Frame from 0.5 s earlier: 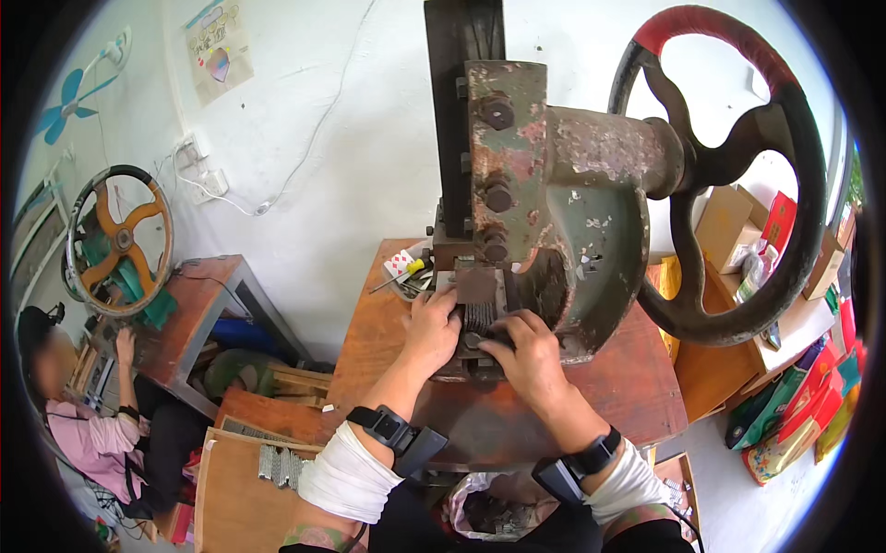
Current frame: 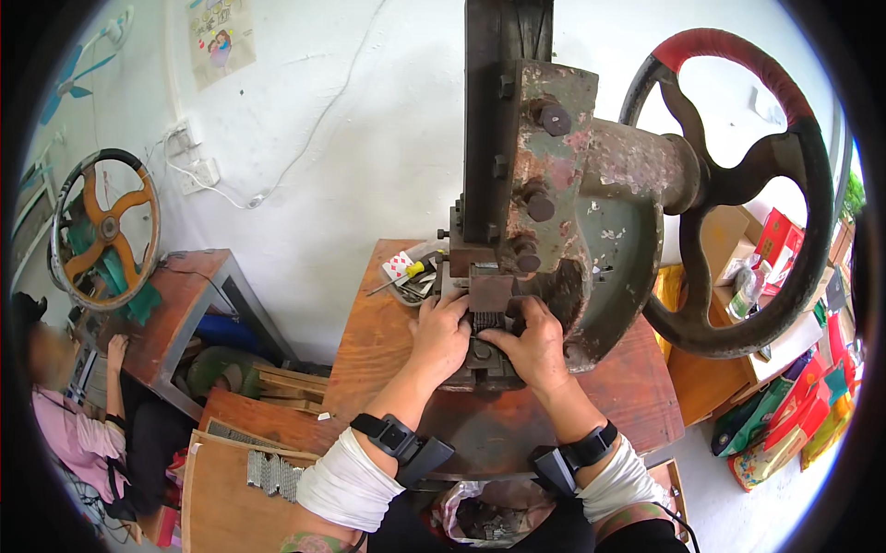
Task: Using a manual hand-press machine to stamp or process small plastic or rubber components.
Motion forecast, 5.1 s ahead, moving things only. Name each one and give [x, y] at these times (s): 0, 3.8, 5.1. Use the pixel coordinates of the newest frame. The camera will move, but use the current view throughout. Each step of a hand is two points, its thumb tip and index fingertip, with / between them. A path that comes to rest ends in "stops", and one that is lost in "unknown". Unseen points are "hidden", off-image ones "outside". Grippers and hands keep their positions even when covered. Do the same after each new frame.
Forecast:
bundle of gray ridged strips: [487, 318] [414, 406] [455, 504]
left hand: [465, 321]/[473, 299] [407, 433]/[397, 401] [457, 507]/[453, 505]
right hand: [486, 334]/[512, 305] [677, 372]/[679, 348] [562, 433]/[567, 421]

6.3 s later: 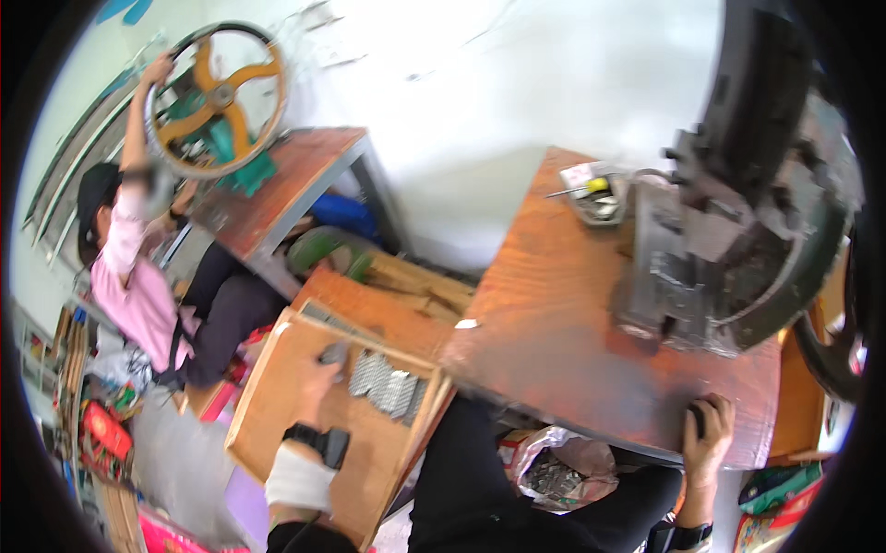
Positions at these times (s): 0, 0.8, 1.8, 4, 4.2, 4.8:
bundle of gray ridged strips: [334, 355] [655, 269] [660, 261] [651, 268] [671, 265] [633, 236]
left hand: [337, 368]/[327, 357] [666, 256]/[655, 243] [633, 249]/[645, 228] [637, 275]/[647, 246] [672, 283]/[659, 241] [642, 259]/[620, 231]
right hand: [690, 415]/[696, 405] [675, 417]/[686, 405] [650, 277]/[683, 243] unknown

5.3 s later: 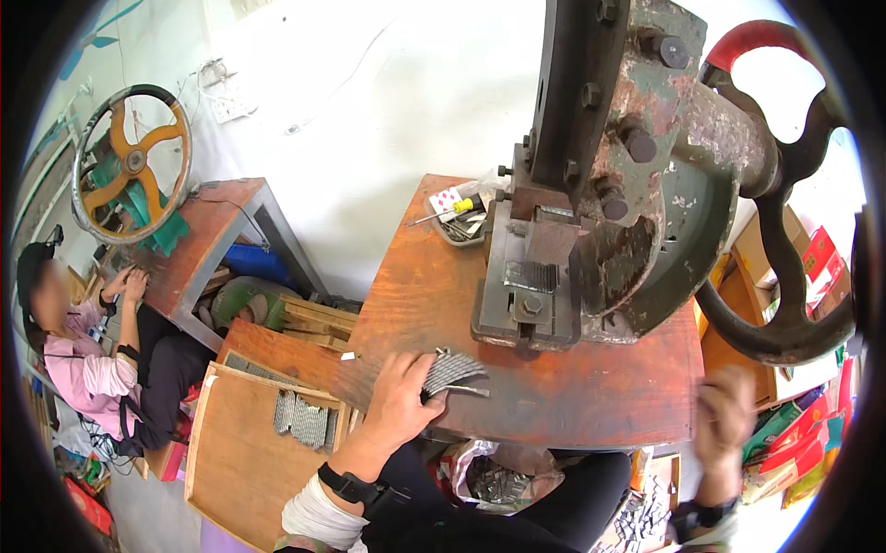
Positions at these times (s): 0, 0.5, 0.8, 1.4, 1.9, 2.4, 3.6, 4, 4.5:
bundle of gray ridged strips: [451, 372] [470, 375] [424, 361] [484, 456] hidden hidden hidden hidden hidden
bundle of gray ridged strips: hidden hidden hidden hidden [299, 407] [298, 404] [494, 386] [481, 386] [523, 269]
left hand: [440, 394]/[429, 355] [491, 401]/[449, 346] [426, 357]/[421, 351] [488, 459]/[486, 453] [301, 417]/[289, 395] [303, 418]/[291, 399] [483, 412]/[485, 360] [475, 408]/[468, 366] [531, 283]/[507, 262]
right hand: [704, 403]/[706, 395] [622, 409]/[625, 400] [619, 410]/[624, 402] [624, 403]/[628, 396] [641, 401]/[640, 394] [649, 397]/[648, 391] [502, 422]/[529, 350] [525, 414]/[541, 362] [531, 414]/[540, 382]

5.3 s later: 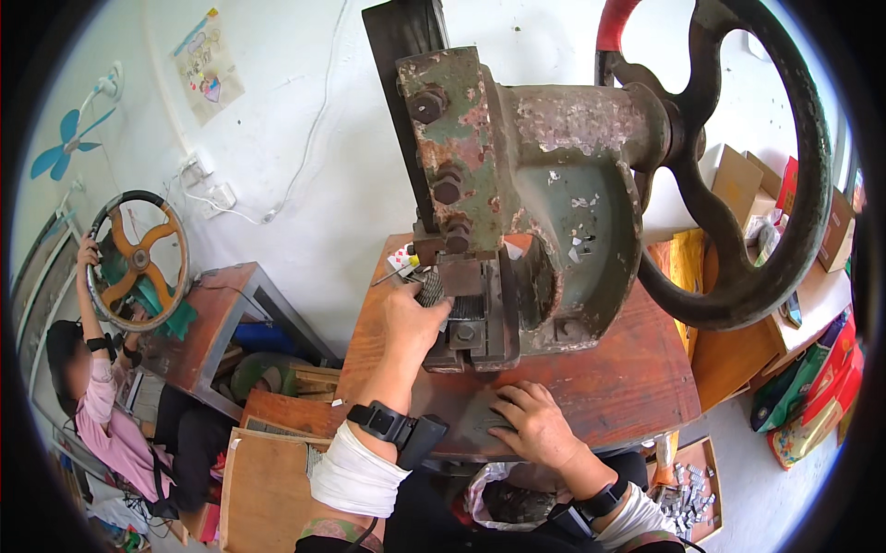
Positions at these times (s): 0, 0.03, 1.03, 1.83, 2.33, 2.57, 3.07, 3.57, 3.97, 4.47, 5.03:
black press handwheel with red-wrapped section: [698, 127] [698, 127] [698, 127] [698, 127] [698, 127] [698, 127] [698, 127] [698, 127] [698, 127] [724, 121] [711, 124]
bundle of gray ridged strips: [433, 288] [433, 287] [473, 304] [480, 298] [486, 303] [487, 304] [482, 306] [484, 303] [484, 307] [488, 306] [480, 312]
left hand: [449, 298]/[435, 290] [451, 298]/[436, 290] [449, 304]/[456, 275] [451, 291]/[459, 271] [464, 301]/[466, 276] [464, 299]/[465, 275] [458, 297]/[464, 283] [464, 300]/[467, 277] [457, 302]/[459, 276] [468, 306]/[474, 280] [456, 308]/[464, 285]
right hand: [497, 431]/[497, 404] [497, 431]/[497, 404] [469, 325]/[493, 274] [460, 318]/[495, 258] [483, 332]/[504, 285] [484, 330]/[506, 280] [491, 333]/[506, 288] [486, 326]/[503, 281] [514, 338]/[526, 289] outside [722, 282]/[748, 260]

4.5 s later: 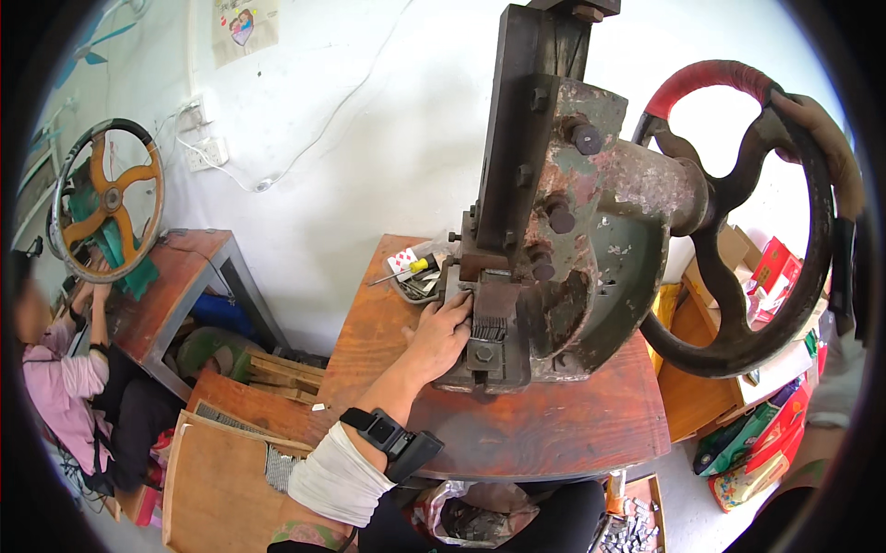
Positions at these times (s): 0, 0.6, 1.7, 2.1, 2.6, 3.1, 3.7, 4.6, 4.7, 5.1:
bundle of gray ridged strips: [487, 329] [477, 333] [484, 328] [486, 328] [454, 301] [383, 401] [449, 432] [439, 432] [441, 432] [452, 436]
left hand: [468, 325]/[475, 300] [455, 326]/[464, 303] [463, 322]/[473, 297] [467, 344]/[484, 309] [479, 322]/[454, 308] [390, 416]/[374, 399] [449, 457]/[429, 423] [443, 456]/[411, 402] [441, 457]/[412, 404] [447, 461]/[428, 416]
right hand: [778, 114]/[769, 105] [707, 338]/[730, 323] [824, 230]/[820, 226] [806, 215]/[801, 204] [771, 108]/[767, 116] unknown

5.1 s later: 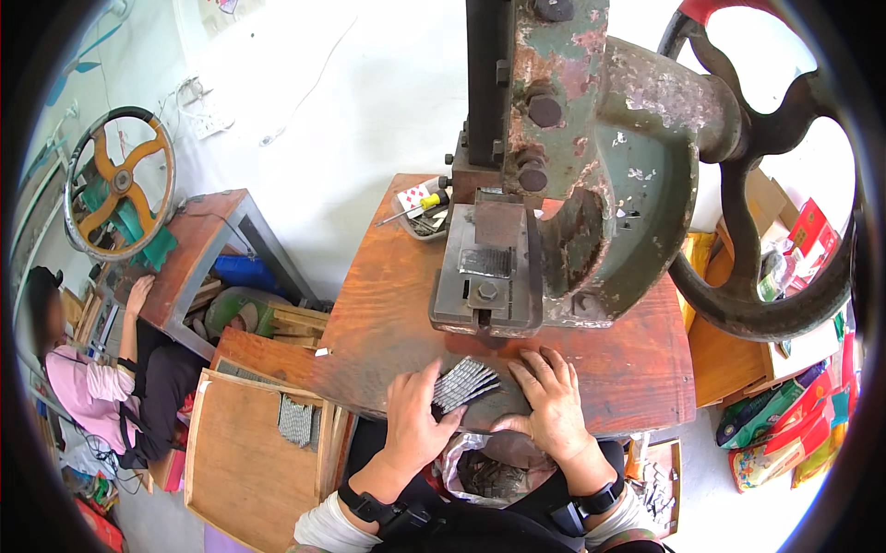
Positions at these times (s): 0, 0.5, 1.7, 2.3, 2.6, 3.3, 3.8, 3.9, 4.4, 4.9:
bundle of gray ridged strips: hidden hidden [301, 416] [296, 415] [291, 411] [428, 265] [489, 260] [488, 258] [494, 254] [498, 258]
left hand: [459, 410]/[438, 360] [471, 390]/[456, 356] [295, 417]/[284, 401] [304, 428]/[291, 405] [295, 426]/[284, 405] [419, 294]/[413, 271] [484, 247]/[490, 232] [466, 244]/[478, 230] stops
right hand: [494, 427]/[517, 360] [497, 425]/[516, 368] [524, 402]/[530, 373] [531, 396]/[538, 367] [527, 396]/[533, 369] [509, 403]/[521, 375] [506, 403]/[517, 371] [509, 399]/[520, 366] [486, 274]/[526, 248] [483, 274]/[527, 241]

